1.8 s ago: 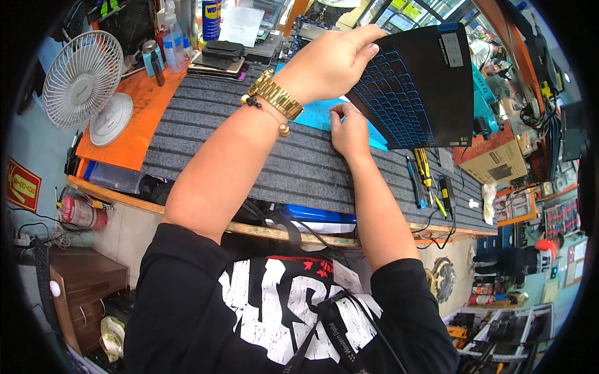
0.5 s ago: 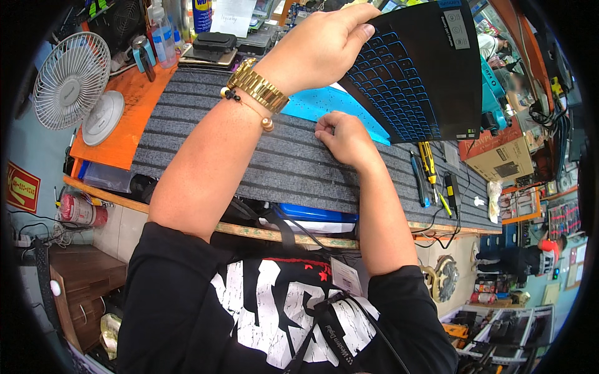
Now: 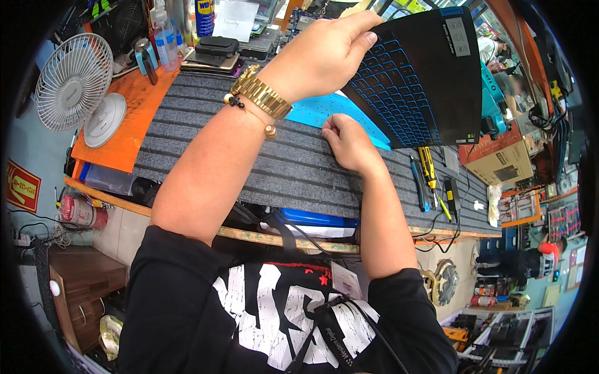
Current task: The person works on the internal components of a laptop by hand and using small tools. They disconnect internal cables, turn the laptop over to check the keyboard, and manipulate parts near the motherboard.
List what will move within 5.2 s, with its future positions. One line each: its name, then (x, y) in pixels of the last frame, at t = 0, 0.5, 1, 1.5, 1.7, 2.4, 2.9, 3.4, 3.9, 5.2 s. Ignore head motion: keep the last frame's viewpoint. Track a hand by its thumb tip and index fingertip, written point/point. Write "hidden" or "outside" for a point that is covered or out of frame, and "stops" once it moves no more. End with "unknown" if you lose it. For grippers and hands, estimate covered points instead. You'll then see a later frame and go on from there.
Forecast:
laptop keyboard top case: (419, 81) (419, 80) (419, 82) (418, 82) (418, 82) (420, 82) (418, 88) (416, 91) (413, 120) (314, 208)
left hand: (373, 38)/(378, 28) (373, 38)/(378, 28) (375, 37)/(381, 25) (373, 39)/(378, 28) (376, 36)/(385, 21) (376, 37)/(384, 24) (371, 34)/(383, 20) (363, 37)/(370, 27) (350, 78)/(350, 66) (201, 186)/(223, 168)
right hand: (323, 134)/(327, 133) (319, 140)/(323, 137) (330, 113)/(332, 112) (301, 152)/(301, 147) (290, 158)/(290, 152) (324, 118)/(326, 119) (332, 112)/(336, 112) (320, 203)/(320, 177) (470, 190)/(446, 167) (375, 257)/(383, 230)

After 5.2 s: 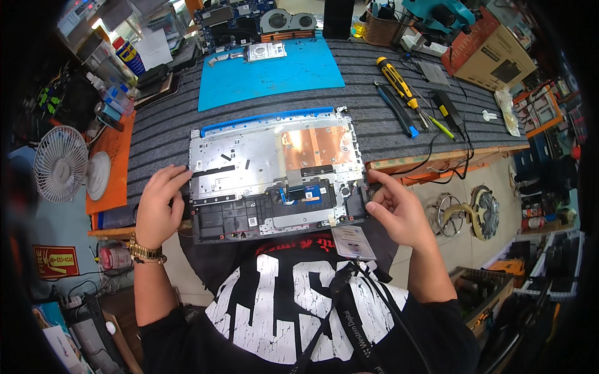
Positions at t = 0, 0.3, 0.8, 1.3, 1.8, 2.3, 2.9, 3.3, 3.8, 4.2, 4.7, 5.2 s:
left hand: (178, 193)/(187, 170) (186, 181)/(181, 166) (190, 189)/(184, 172) (196, 177)/(191, 158) (214, 163)/(221, 144) (201, 161)/(200, 150) (244, 140)/(240, 139) (243, 139)/(239, 141) (233, 132)/(230, 131) (233, 91)/(227, 94) (236, 76)/(231, 79) (213, 110)/(213, 105)
right hand: (368, 206)/(371, 173) (365, 210)/(366, 181) (372, 200)/(371, 174) (378, 196)/(377, 173) (378, 197)/(377, 173) (378, 195)/(377, 173) (374, 196)/(373, 173) (372, 195)/(371, 173) (370, 195)/(369, 174) (370, 195)/(368, 173) (369, 195)/(368, 174) (366, 201)/(366, 175)

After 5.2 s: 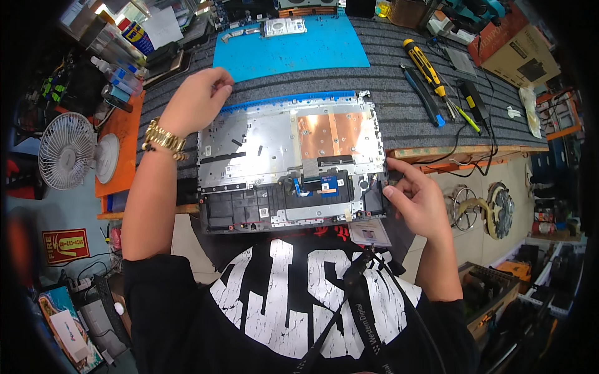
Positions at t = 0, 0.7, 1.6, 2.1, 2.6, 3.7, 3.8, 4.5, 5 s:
laptop keyboard top case: (291, 162) (291, 164) (285, 162) (283, 162) (278, 165) (262, 164) (263, 164) (264, 162) (259, 167)
left hand: (226, 87)/(226, 83) (187, 165)/(184, 176) (201, 191)/(205, 191) (202, 191)/(203, 192) (185, 178)/(184, 182) (173, 168)/(166, 171) (173, 169)/(166, 171) (175, 169)/(167, 170) (172, 162)/(163, 159)
right hand: (386, 191)/(387, 163) (392, 191)/(391, 161) (403, 178)/(404, 154) (401, 176)/(400, 153) (376, 192)/(377, 166) (364, 200)/(364, 170) (365, 199)/(365, 170) (355, 205)/(355, 177) (393, 164)/(395, 140)

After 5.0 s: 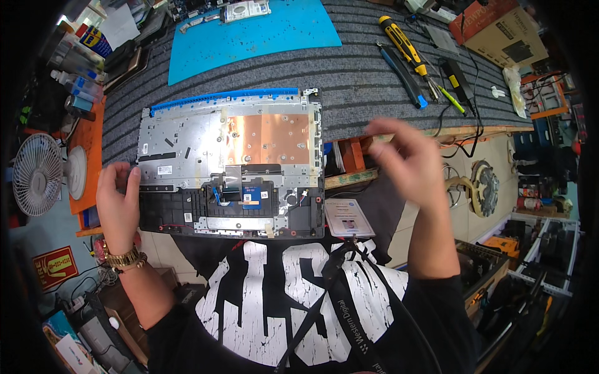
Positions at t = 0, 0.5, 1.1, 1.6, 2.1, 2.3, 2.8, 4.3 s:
blue and black utility knife: (403, 76) (400, 71) (381, 114) (373, 117) (365, 124) stops
left hand: (137, 169)/(129, 167) (271, 135)/(271, 93) (287, 144)/(294, 97) (289, 145)/(295, 99) (312, 140)/(295, 90) (317, 140)/(298, 89) stops
right hand: (371, 151)/(372, 125) (398, 70)/(399, 51) (377, 123)/(369, 95) (371, 126)/(357, 101) (354, 129)/(336, 111) (352, 129)/(335, 113) (354, 126)/(335, 113) (348, 123)/(334, 111)

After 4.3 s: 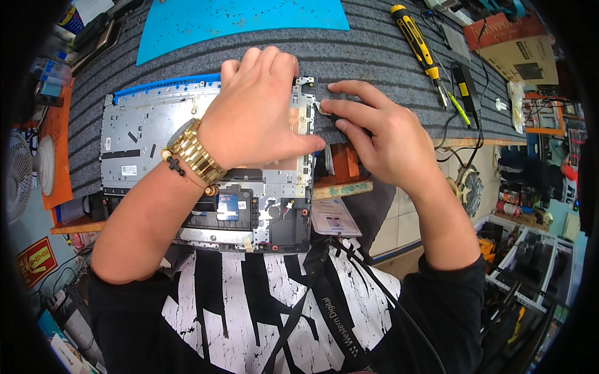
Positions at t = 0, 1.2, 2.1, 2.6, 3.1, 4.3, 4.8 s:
laptop keyboard top case: (206, 161) (201, 177) stops
blue and black utility knife: (362, 127) (362, 149) (360, 146) (357, 152) (352, 153) (370, 91) (367, 124)
left hand: (309, 139)/(291, 73) (309, 160)/(284, 93) (309, 158)/(287, 90) (305, 157)/(287, 92) (304, 154)/(282, 96) stops
right hand: (346, 122)/(330, 107) (346, 146)/(332, 129) (346, 144)/(332, 125) (342, 144)/(332, 129) (335, 145)/(327, 128) (349, 115)/(331, 110) (351, 124)/(332, 115)

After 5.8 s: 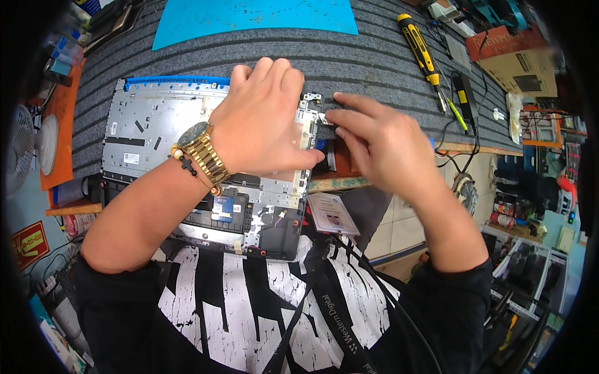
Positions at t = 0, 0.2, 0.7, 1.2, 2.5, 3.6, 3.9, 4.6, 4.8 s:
blue and black utility knife: (367, 134) (372, 100) (376, 90) (368, 120) (361, 88) (363, 105) (365, 109) (377, 107) (377, 97)
left hand: (307, 150)/(291, 90) (307, 149)/(291, 90) (308, 146)/(290, 90) (311, 148)/(291, 89) (311, 154)/(294, 93) (311, 147)/(293, 90) (312, 147)/(293, 89) (302, 114)/(290, 87) (288, 91)/(290, 84)
right hand: (345, 132)/(335, 117) (354, 118)/(337, 109) (358, 112)/(338, 105) (347, 121)/(329, 111) (345, 113)/(329, 109) (341, 119)/(325, 112) (344, 117)/(329, 110) (357, 103)/(347, 90) (357, 93)/(346, 81)

